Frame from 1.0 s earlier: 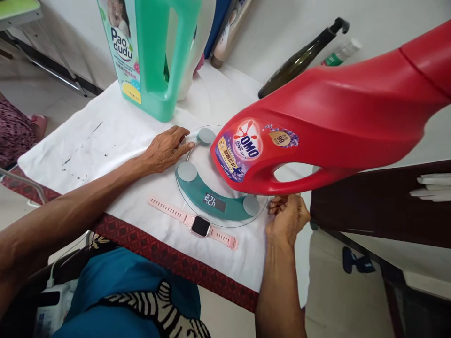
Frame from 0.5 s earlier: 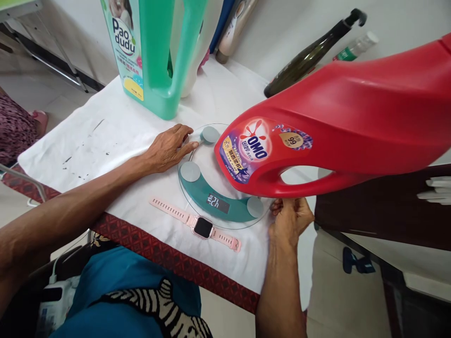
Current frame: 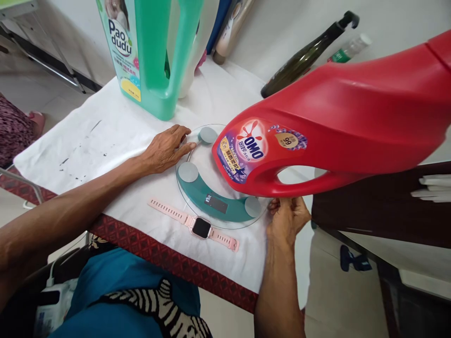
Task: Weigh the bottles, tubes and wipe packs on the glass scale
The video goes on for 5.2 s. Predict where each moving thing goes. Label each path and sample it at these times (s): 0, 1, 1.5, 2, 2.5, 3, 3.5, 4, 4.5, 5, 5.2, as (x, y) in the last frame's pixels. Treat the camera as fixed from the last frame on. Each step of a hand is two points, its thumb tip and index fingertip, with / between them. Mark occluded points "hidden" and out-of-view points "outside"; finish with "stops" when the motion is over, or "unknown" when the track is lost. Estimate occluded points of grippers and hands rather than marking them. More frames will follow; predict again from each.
red OMO detergent bottle: (335, 122) (398, 87) (370, 74) (368, 82) stops
pack of wet wipes: (202, 59) (202, 59) (202, 59) hidden hidden hidden (227, 91) (243, 97) (235, 165) (237, 167) (237, 167)
right hand: (282, 188)/(283, 200) (430, 85)/(389, 132) (389, 67)/(373, 87) (356, 50)/(397, 47) (176, 61)/(182, 48) unknown

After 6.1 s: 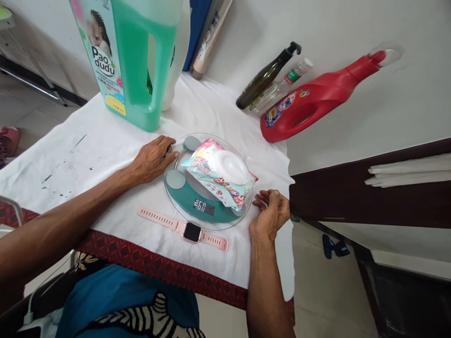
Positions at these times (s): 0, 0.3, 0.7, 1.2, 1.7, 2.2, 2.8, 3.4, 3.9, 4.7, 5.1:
pack of wet wipes: (221, 173) (221, 173) (212, 166) (272, 132) (255, 127) stops
green Paodudu detergent jug: (130, 54) (130, 54) (130, 54) (130, 54) (130, 54) (128, 55) outside (286, 147) (294, 145) stops
right hand: (274, 189)/(269, 194) (285, 183)/(289, 178) (202, 179)/(224, 152) (259, 135)/(292, 125) (241, 123)/(273, 113) (116, 37)/(141, 69) outside/(210, 39) (303, 155)/(304, 194) (359, 204)/(283, 195) (283, 192)/(265, 214) (272, 193)/(263, 212)

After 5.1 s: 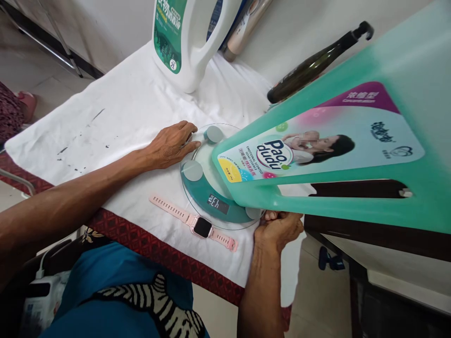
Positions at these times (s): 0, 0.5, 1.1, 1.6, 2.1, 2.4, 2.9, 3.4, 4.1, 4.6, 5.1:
green Paodudu detergent jug: (345, 150) (376, 142) outside (418, 150) (381, 143) (381, 143) (381, 143) (381, 143) (381, 143) hidden hidden
white jug with green label: (190, 38) (190, 38) (190, 38) (190, 38) (190, 38) (190, 38) outside outside (360, 145) (379, 141) (379, 141)
right hand: (297, 199)/(282, 218) outside/(356, 198) outside (432, 160)/(417, 177) unknown

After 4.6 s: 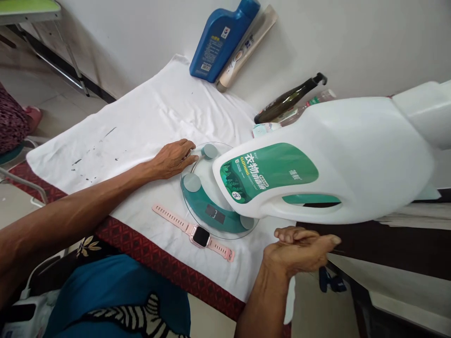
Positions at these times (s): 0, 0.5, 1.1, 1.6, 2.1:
right hand: (346, 235)/(300, 240) (332, 231)/(299, 243) (312, 220)/(290, 238) (308, 219)/(290, 237) (301, 215)/(288, 237)

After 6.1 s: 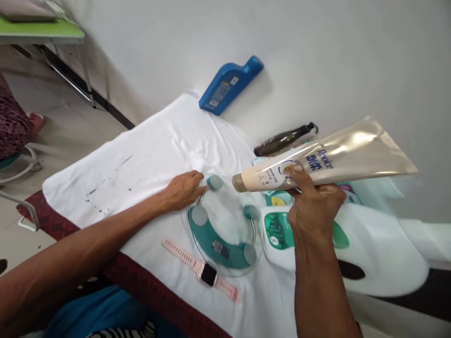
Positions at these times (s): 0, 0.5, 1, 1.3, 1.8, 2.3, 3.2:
beige Rejoice tube: (321, 162) (316, 214) (321, 210) (321, 210) (321, 210) (321, 210) (302, 155)
right hand: (292, 163)/(294, 166) (276, 221)/(275, 216) (309, 256)/(284, 240) (301, 250)/(279, 240) (278, 238)/(263, 240) (288, 243)/(287, 229) (276, 155)/(281, 159)

